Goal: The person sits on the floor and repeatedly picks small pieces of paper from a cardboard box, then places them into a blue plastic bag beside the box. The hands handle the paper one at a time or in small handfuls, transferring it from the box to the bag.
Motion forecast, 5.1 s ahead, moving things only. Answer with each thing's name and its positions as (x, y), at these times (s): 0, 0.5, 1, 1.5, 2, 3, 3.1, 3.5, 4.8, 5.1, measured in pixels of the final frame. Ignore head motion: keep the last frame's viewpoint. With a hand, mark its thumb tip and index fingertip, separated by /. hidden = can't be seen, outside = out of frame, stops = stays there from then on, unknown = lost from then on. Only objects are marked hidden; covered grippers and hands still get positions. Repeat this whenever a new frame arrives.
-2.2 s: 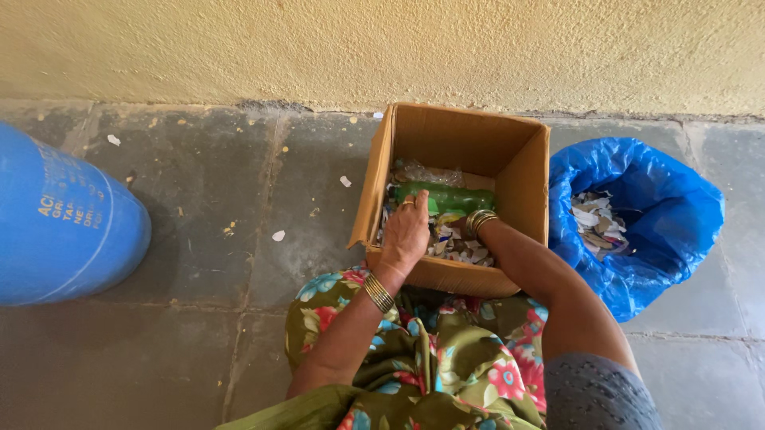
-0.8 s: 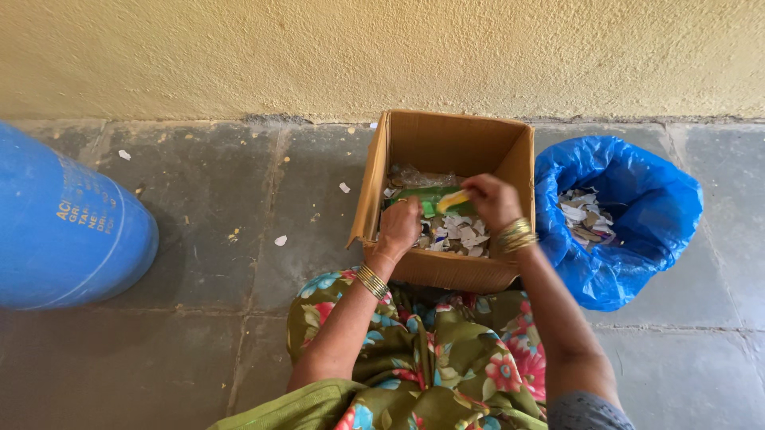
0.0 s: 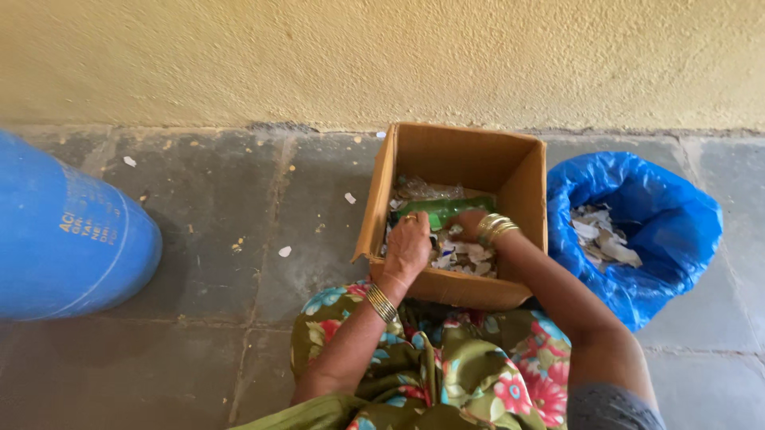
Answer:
white paper scraps with red print: hidden hidden hidden hidden hidden (450, 220) (451, 224) (438, 216) (440, 220) (534, 182)
left hand: (418, 228)/(420, 220) (415, 230)/(417, 222) (428, 235)/(419, 217) (415, 235)/(418, 222) (416, 232)/(417, 223) (429, 227)/(446, 210) (430, 227)/(449, 214) (432, 218)/(424, 225) (429, 223)/(426, 228) (420, 227)/(420, 225)
right hand: (449, 242)/(446, 230) (441, 267)/(439, 242) (443, 280)/(448, 256) (433, 279)/(436, 264) (438, 277)/(439, 270) (451, 225)/(446, 228) (450, 224)/(446, 229) (448, 231)/(446, 240) (448, 219)/(445, 215) (557, 189)/(550, 182)

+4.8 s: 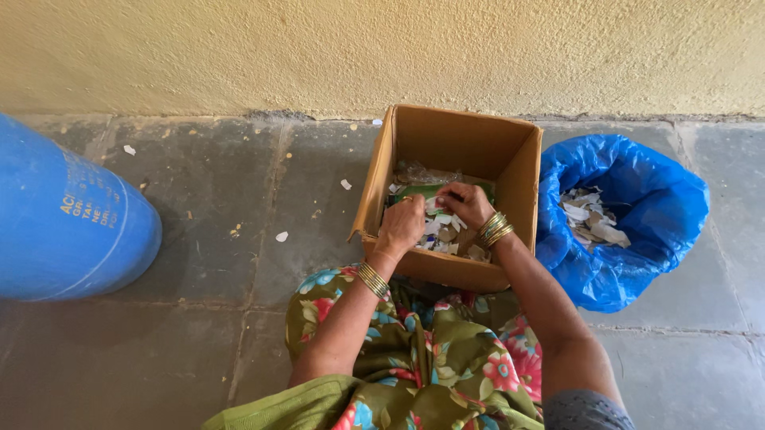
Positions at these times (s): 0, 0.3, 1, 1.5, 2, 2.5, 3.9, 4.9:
white paper scraps with red print: (434, 203) (527, 164) (579, 209) stops
handful of paper scraps: hidden hidden hidden hidden hidden (428, 211) (441, 207) (448, 202)
right hand: (440, 199)/(437, 196) (547, 167)/(539, 161) (424, 234)/(422, 219) (419, 257)/(414, 244) (420, 259)/(415, 250) (427, 224)/(417, 216) (448, 206)/(445, 213) (455, 194)/(451, 186)

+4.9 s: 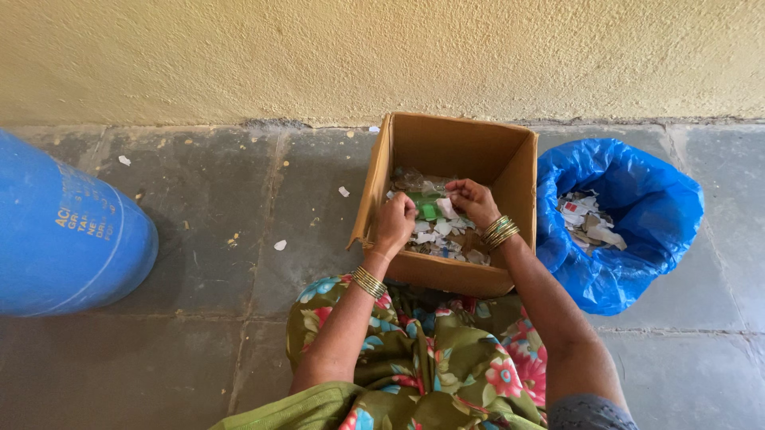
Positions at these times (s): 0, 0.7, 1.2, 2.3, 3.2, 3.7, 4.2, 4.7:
handful of paper scraps: (445, 205) (527, 165) hidden hidden hidden hidden hidden hidden
left hand: (416, 211)/(412, 211) (405, 214)/(408, 203) (411, 218)/(409, 203) (409, 220)/(407, 199) (414, 214)/(423, 185) (420, 211)/(421, 209) (437, 214)/(438, 202) (423, 203)/(425, 207)
right hand: (452, 197)/(448, 190) (553, 171)/(552, 168) (459, 208)/(456, 197) (437, 258)/(429, 260) (449, 214)/(439, 202) (450, 206)/(438, 201) (449, 203)/(437, 205) (442, 214)/(435, 217)

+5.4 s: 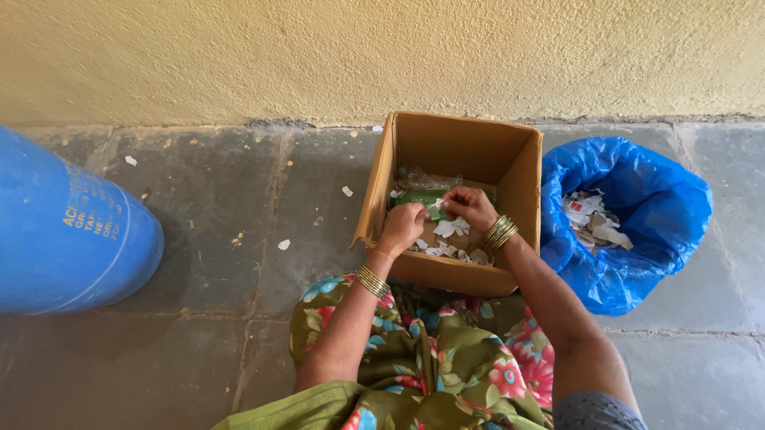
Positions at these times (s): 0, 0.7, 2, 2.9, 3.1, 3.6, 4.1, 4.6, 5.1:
handful of paper scraps: (436, 205) (599, 186) hidden hidden hidden hidden hidden hidden hidden
handful of paper scraps: hidden hidden hidden hidden hidden (432, 219) (448, 206) (440, 206) (432, 211)
left hand: (423, 216)/(427, 219) (416, 214)/(417, 212) (414, 222)/(416, 210) (415, 220)/(415, 207) (414, 219)/(414, 210) (417, 215)/(411, 204) (419, 215)/(428, 183) (422, 203)/(417, 212) (435, 210)/(421, 217)
right hand: (445, 204)/(444, 202) (620, 177)/(617, 181) (438, 268)/(431, 263) (433, 268)/(424, 262) (431, 266)/(422, 259) (432, 232)/(428, 229) (450, 219)/(443, 210) (449, 215)/(439, 209) (444, 213)/(438, 202)

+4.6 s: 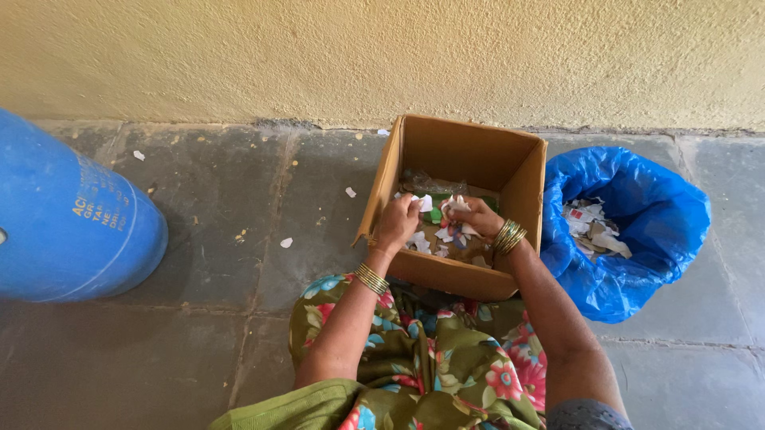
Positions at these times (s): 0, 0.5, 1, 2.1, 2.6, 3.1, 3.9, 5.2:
handful of paper scraps: (440, 205) (432, 210) (532, 172) hidden hidden hidden hidden hidden
small paper scrap: hidden hidden hidden (438, 219) (596, 180) hidden hidden hidden
left hand: (422, 201)/(417, 211) (434, 209)/(421, 215) (421, 222)/(432, 194) (433, 220)/(435, 179) (418, 222)/(423, 186) (419, 219)/(421, 202) (424, 218)/(424, 209) (427, 210)/(429, 192)
right hand: (448, 215)/(439, 208) (443, 212)/(438, 201) (549, 174)/(548, 172) (447, 208)/(448, 208) (611, 181)/(611, 184) (432, 241)/(429, 231) (432, 268)/(432, 265) (457, 215)/(450, 201)

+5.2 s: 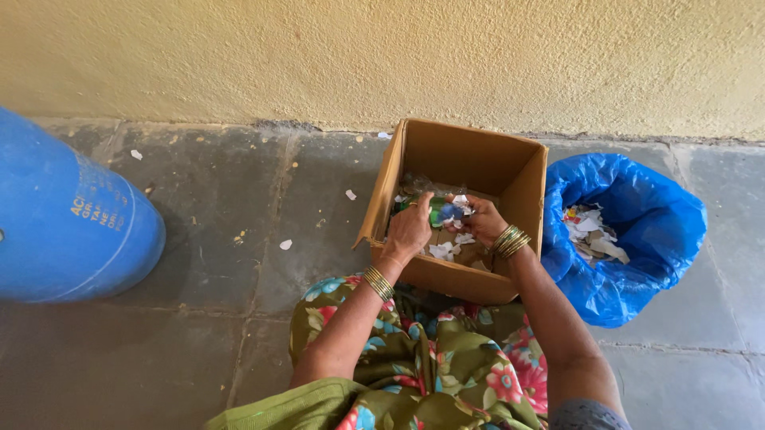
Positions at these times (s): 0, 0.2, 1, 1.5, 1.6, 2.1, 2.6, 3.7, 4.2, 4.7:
handful of paper scraps: (455, 210) (452, 212) (453, 213) (451, 216) (449, 216) (433, 208) (447, 209) hidden hidden hidden
left hand: (425, 210)/(428, 192) (425, 210)/(429, 192) (440, 223)/(445, 213) (444, 226)/(439, 216) (441, 220)/(437, 217) (427, 214)/(426, 214) (424, 220)/(424, 223) (427, 210)/(425, 208) stops
right hand: (455, 215)/(448, 201) (451, 215)/(445, 206) (453, 211)/(445, 212) (451, 213)/(442, 215) (451, 214)/(441, 215) (450, 215)/(443, 207) (458, 207)/(456, 201) (440, 248)/(442, 239) (418, 257)/(422, 252) (412, 263)/(415, 256)

